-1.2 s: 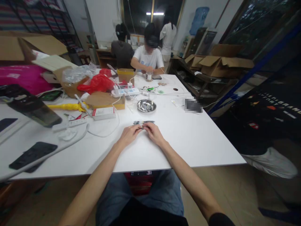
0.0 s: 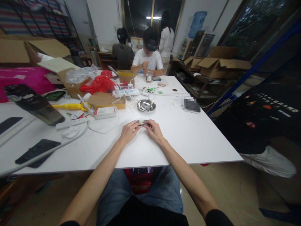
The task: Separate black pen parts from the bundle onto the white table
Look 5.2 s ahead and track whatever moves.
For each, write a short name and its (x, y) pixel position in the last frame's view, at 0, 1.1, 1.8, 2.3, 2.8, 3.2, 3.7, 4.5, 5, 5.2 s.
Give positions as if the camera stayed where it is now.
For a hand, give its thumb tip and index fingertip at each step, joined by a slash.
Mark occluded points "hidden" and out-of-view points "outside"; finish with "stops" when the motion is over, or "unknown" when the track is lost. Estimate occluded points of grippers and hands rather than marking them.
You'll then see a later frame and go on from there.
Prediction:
left hand: (141, 127)/(142, 126) (141, 127)/(142, 126) (141, 127)/(142, 126) (142, 128)/(143, 126) (141, 128)/(141, 127) (142, 128)/(142, 127) (139, 127)/(138, 127) (139, 126)/(140, 125) (136, 127)/(137, 130) (136, 127)/(136, 130)
right hand: (144, 125)/(144, 125) (143, 125)/(143, 125) (144, 126)/(143, 125) (144, 126)/(144, 129) (145, 126)/(144, 127) (146, 124)/(147, 131) (149, 122)/(148, 126) (148, 122)/(148, 129) (145, 126)/(144, 126) (144, 127)/(144, 126)

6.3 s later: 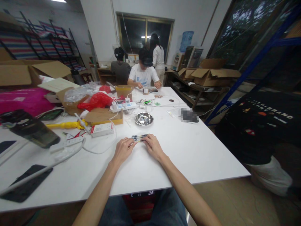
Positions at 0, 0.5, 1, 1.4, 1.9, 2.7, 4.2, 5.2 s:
black pen top piece: hidden hidden hidden hidden hidden (154, 142) (153, 150) (149, 146)
left hand: (136, 143)/(135, 144) (132, 141)/(131, 146) (131, 140)/(130, 146) (133, 142)/(132, 148) (134, 143)/(133, 148) (137, 146)/(138, 147) (137, 151)/(138, 149) (135, 150)/(136, 149)
right hand: (145, 142)/(140, 141) (149, 138)/(147, 140) (148, 149)/(146, 152) (147, 152)/(147, 156) (145, 151)/(147, 154) (151, 134)/(151, 139) (150, 150)/(149, 152) (145, 148)/(144, 148)

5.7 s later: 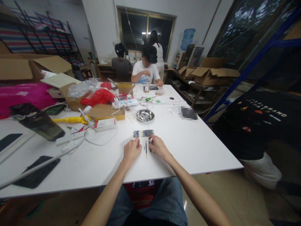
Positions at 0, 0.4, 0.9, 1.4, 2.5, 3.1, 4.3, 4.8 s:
clear pen barrel with black grip: (138, 144) (137, 147) (136, 152) stops
left hand: (138, 144)/(139, 143) (137, 141)/(138, 140) (136, 134)/(139, 137) (142, 137)/(142, 137) (138, 134)/(139, 135) (138, 134)/(139, 136) (139, 135)/(139, 137) (136, 136)/(138, 138)
right hand: (152, 145)/(149, 140) (154, 140)/(151, 138) (150, 135)/(149, 133) (151, 135)/(150, 137) (146, 195)/(142, 191) (138, 184)/(130, 188) (146, 133)/(145, 138) (143, 135)/(142, 135)

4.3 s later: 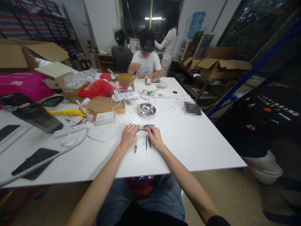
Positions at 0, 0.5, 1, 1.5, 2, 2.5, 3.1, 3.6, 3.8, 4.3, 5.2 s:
black pen top piece: hidden hidden hidden hidden hidden hidden hidden hidden hidden (156, 132) (152, 143)
right hand: (146, 128)/(145, 133) (144, 130)/(142, 130) (143, 131)/(142, 132) (144, 131)/(143, 133) (143, 132)/(141, 133) (145, 131)/(141, 130) (148, 128)/(147, 128) (143, 140)/(142, 142) (143, 140)/(141, 143) (153, 132)/(150, 130) (153, 120)/(151, 127)

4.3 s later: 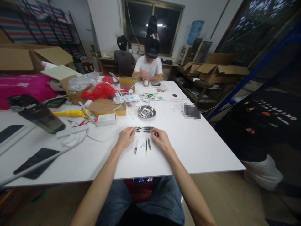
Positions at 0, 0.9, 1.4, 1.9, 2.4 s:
black pen top piece: (156, 134) (152, 144) (152, 144) (152, 144) hidden
thin pen refill: hidden (151, 134) (148, 142) (148, 147) (148, 147)
right hand: (153, 134)/(150, 132) (153, 122)/(152, 129) (145, 132)/(148, 137) (142, 137)/(143, 138) (143, 137)/(142, 137)

